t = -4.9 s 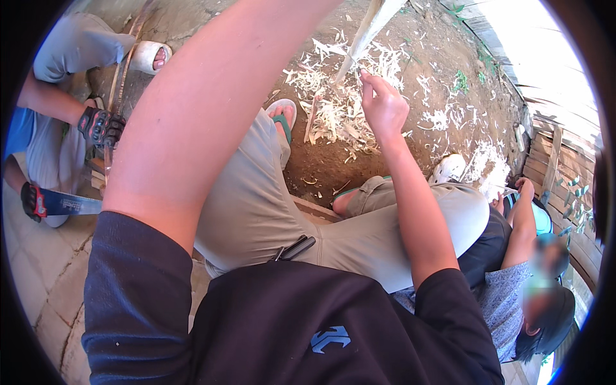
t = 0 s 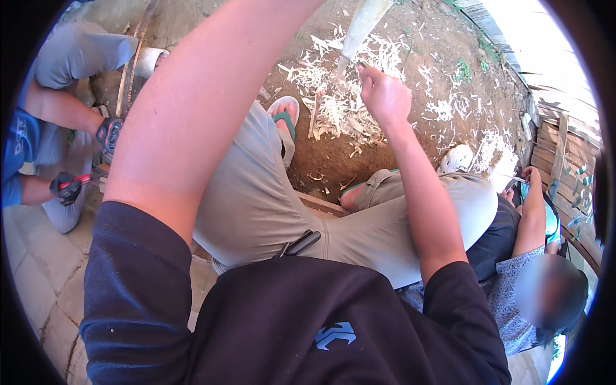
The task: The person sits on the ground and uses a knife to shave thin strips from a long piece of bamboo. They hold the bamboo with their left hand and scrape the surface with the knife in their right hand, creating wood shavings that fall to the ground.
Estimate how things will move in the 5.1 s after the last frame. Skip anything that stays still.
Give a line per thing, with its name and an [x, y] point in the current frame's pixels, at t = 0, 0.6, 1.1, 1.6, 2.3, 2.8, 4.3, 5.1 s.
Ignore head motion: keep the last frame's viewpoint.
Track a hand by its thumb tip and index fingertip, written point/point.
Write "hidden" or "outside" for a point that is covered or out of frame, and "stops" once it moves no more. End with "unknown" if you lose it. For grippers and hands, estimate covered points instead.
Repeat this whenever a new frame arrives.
long tapered bamboo strip: hidden [379, 9] [370, 14] [373, 14] outside outside outside [387, 10]
small knife: [352, 62] [363, 44] [362, 23] [353, 53] [352, 41] [350, 54] [350, 58] [354, 44]
right hand: [370, 68]/[365, 66] [374, 55]/[369, 57] [377, 52]/[371, 49] [371, 66]/[364, 65] [367, 60]/[362, 54] [361, 77]/[355, 70] [362, 70]/[356, 64] [365, 63]/[360, 59]

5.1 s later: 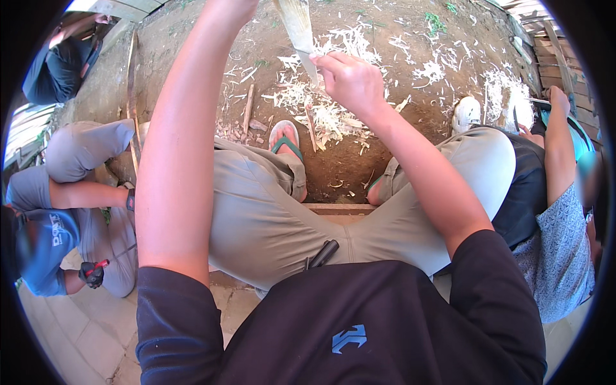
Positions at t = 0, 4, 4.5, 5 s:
long tapered bamboo strip: [295, 15] outside [300, 21] [296, 31]
small knife: [306, 53] [346, 84] [327, 54] [322, 42]
right hand: [324, 65]/[318, 64] [372, 85]/[385, 80] [350, 53]/[373, 49] [342, 47]/[358, 44]

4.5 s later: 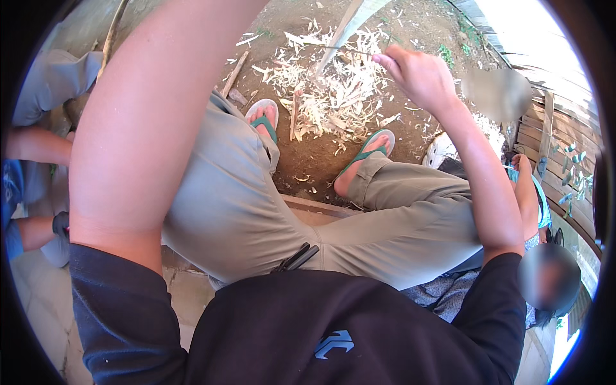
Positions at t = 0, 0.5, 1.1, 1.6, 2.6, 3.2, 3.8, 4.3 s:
long tapered bamboo strip: [361, 13] [349, 19] [354, 10] [350, 6] [349, 7] [349, 25] [340, 33] [345, 32]
small knife: [352, 51] [350, 37] [343, 34] [338, 42] [331, 43] [339, 43] [329, 44] [336, 44]
right hand: [378, 61]/[398, 65] [369, 51]/[384, 53] [368, 54]/[373, 52] [366, 61]/[354, 46] [367, 64]/[350, 51] [364, 63]/[345, 49] [359, 63]/[338, 47] [359, 63]/[340, 47]

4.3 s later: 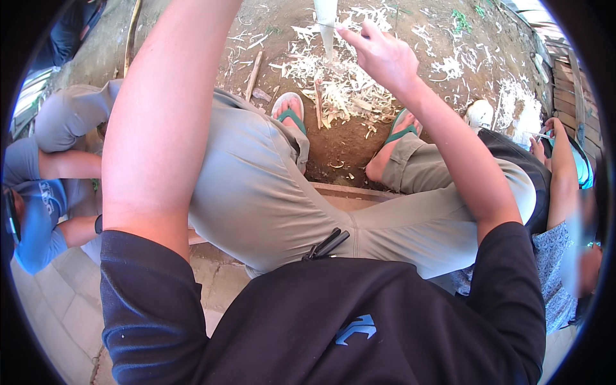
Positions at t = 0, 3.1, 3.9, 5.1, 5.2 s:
long tapered bamboo strip: [325, 12] hidden outside outside outside
small knife: [331, 26] [332, 55] [323, 37] [310, 44] [308, 41]
right hand: [361, 40]/[335, 28] [328, 69]/[328, 65] [318, 58]/[315, 54] [310, 56]/[309, 50] [307, 56]/[307, 48]

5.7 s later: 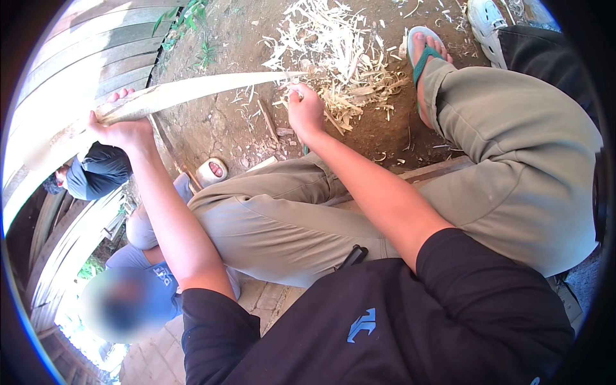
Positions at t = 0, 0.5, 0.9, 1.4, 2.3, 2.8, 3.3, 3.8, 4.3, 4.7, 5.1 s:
small knife: [289, 81] [236, 76] [248, 78] [299, 80] [288, 77] [286, 79] [246, 75] [228, 78] [267, 74] [255, 81] [234, 78]
right hand: [286, 89]/[285, 83] [259, 96]/[255, 88] [269, 97]/[265, 88] [301, 92]/[298, 87] [288, 92]/[284, 86] [286, 93]/[282, 87] [265, 94]/[259, 88] [250, 100]/[246, 91] [274, 95]/[270, 87] [263, 97]/[258, 88] [257, 98]/[250, 89]

